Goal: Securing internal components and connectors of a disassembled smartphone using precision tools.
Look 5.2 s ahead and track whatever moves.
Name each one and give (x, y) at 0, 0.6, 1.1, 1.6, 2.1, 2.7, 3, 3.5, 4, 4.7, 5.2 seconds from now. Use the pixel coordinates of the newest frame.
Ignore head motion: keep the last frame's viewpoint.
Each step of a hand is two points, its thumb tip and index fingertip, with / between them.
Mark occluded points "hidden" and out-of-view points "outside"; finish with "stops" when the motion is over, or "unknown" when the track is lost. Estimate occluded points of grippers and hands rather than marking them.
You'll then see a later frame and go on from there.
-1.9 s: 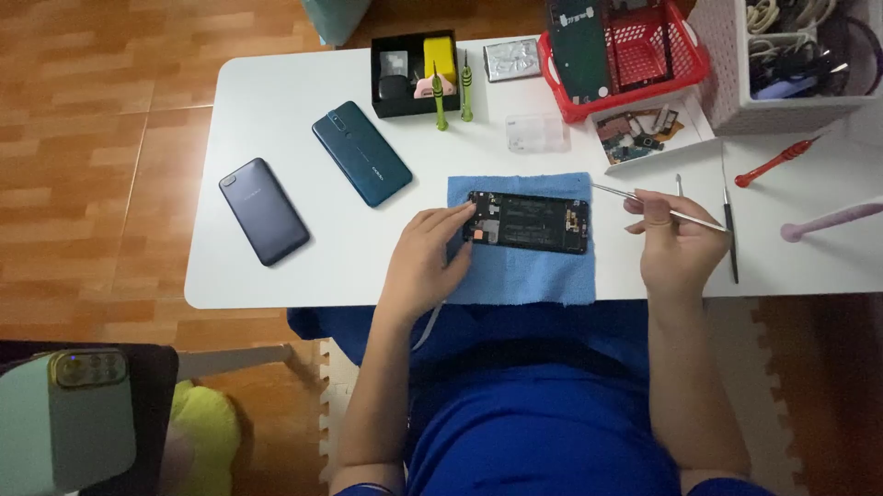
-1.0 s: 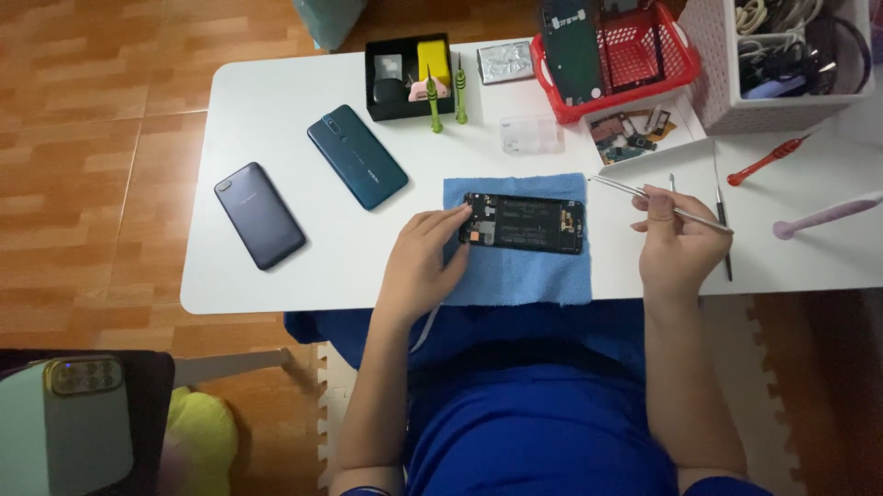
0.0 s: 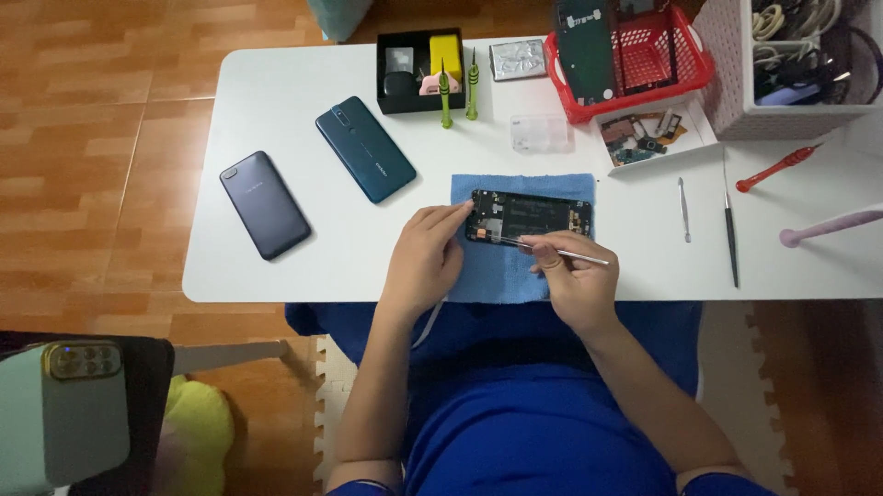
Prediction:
silver metal tweezers: (544, 249) (612, 239) (668, 212) (664, 211) (665, 211) (709, 190) (732, 163) (651, 140) (658, 186) (669, 219) (667, 218)
left hand: (451, 240)/(472, 202) (451, 243)/(471, 204) (453, 242)/(472, 203) (455, 242)/(472, 204) (456, 245)/(474, 204) (458, 241)/(473, 206) (461, 240)/(474, 206) (460, 241)/(477, 206) (461, 242)/(477, 208) (470, 238)/(478, 208) (473, 237)/(480, 208)
right hand: (532, 238)/(523, 239) (598, 225)/(585, 229) (662, 199)/(660, 191) (661, 198)/(655, 191) (661, 197)/(653, 195) (687, 159)/(681, 164) (710, 135)/(697, 135) (632, 128)/(630, 117) (652, 186)/(644, 169) (650, 225)/(651, 204) (647, 215)/(648, 208)

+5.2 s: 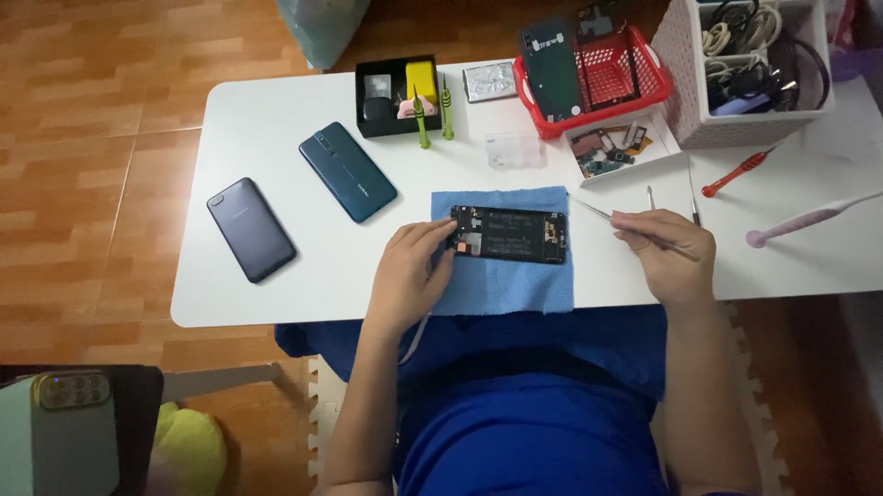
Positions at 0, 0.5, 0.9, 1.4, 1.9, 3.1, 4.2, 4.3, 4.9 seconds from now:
silver metal tweezers: (635, 226) (729, 235) (820, 244) outside (649, 298) (542, 248) (492, 199) (487, 209) (487, 205)
left hand: (451, 252)/(457, 224) (453, 254)/(458, 224) (453, 256)/(457, 226) (450, 254)/(454, 226) (485, 279)/(486, 241) (407, 260)/(405, 242) (445, 269)/(444, 236) stops
right hand: (616, 225)/(616, 218) (762, 303)/(744, 324) outside outside (691, 334)/(688, 303) (524, 249)/(522, 240) (455, 222)/(459, 229) (452, 228)/(456, 232) (452, 223)/(461, 239)

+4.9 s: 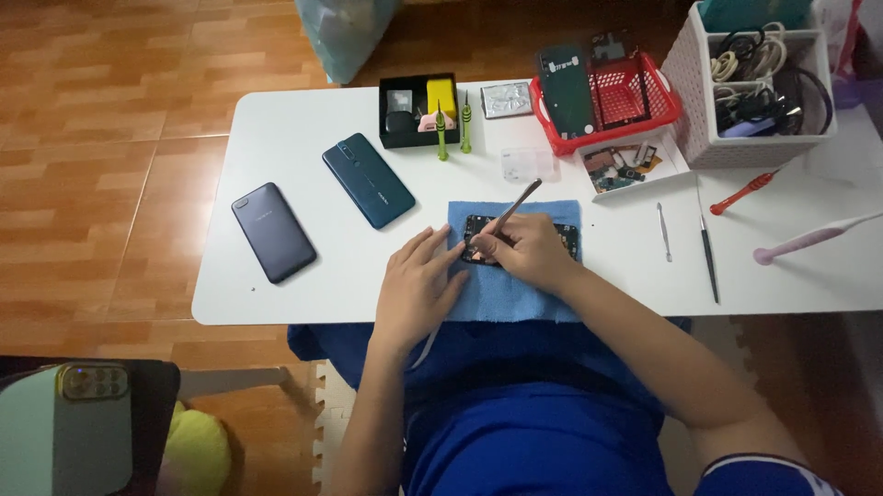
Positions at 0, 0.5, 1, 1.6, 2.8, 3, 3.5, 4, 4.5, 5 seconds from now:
silver metal tweezers: (505, 215) (509, 213) (516, 213) (505, 228) (506, 226) (506, 226) (522, 220) (510, 221) (512, 218) (518, 213)
right hand: (471, 231)/(479, 248) (475, 231)/(480, 243) (477, 229)/(482, 244) (472, 234)/(477, 250) (471, 230)/(479, 245) (470, 231)/(478, 245) (478, 224)/(482, 238) (473, 224)/(481, 238) (474, 222)/(481, 236) (479, 211)/(486, 227)

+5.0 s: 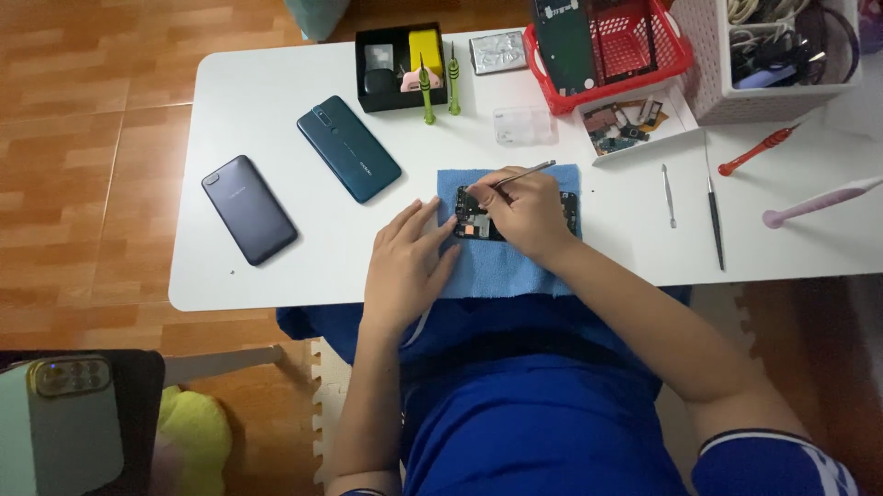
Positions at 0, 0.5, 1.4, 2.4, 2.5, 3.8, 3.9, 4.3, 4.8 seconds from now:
silver metal tweezers: (510, 179) (512, 174) (521, 168) (526, 159) (526, 161) (525, 146) (527, 143) (529, 149) (527, 153)
right hand: (469, 179)/(476, 195) (468, 175)/(476, 193) (475, 170)/(481, 187) (480, 163)/(484, 179) stops

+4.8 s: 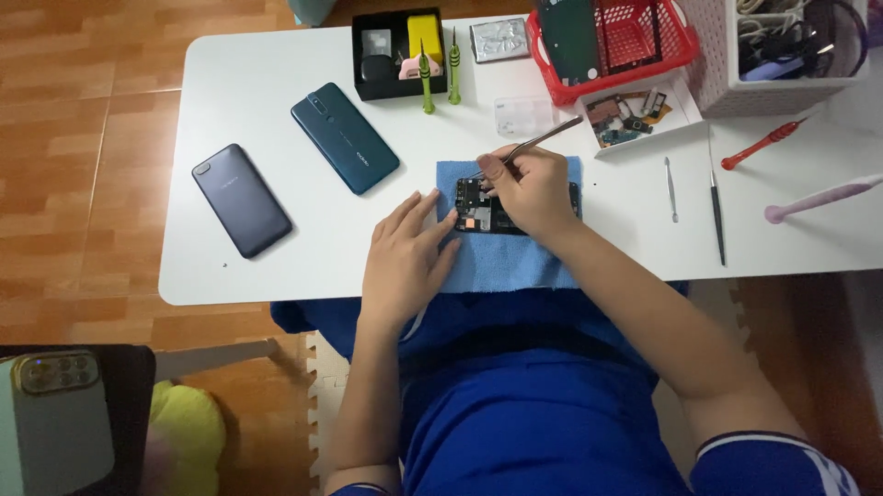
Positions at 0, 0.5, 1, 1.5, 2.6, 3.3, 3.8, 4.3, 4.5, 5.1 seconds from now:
right hand: (482, 152)/(487, 166) (471, 158)/(480, 175) (486, 151)/(492, 170) (480, 155)/(489, 173) (491, 148)/(498, 171) (489, 159)/(502, 171) (493, 155)/(504, 176) stops

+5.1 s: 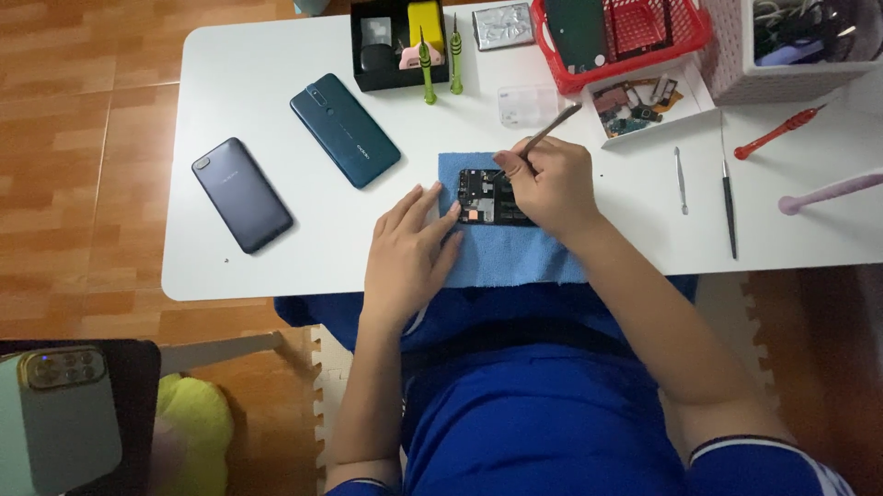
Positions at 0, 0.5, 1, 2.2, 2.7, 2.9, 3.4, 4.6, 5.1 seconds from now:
silver metal tweezers: (537, 138) (557, 123) (544, 129) (527, 143) (529, 141) (527, 139) (525, 144) (785, 235) (766, 184)
right hand: (495, 144)/(512, 166) (512, 132)/(515, 152) (498, 143)/(512, 157) (489, 155)/(500, 169) (489, 156)/(501, 169) (488, 157)/(500, 171) (482, 163)/(500, 175) (778, 276)/(793, 238) (764, 227)/(762, 199)

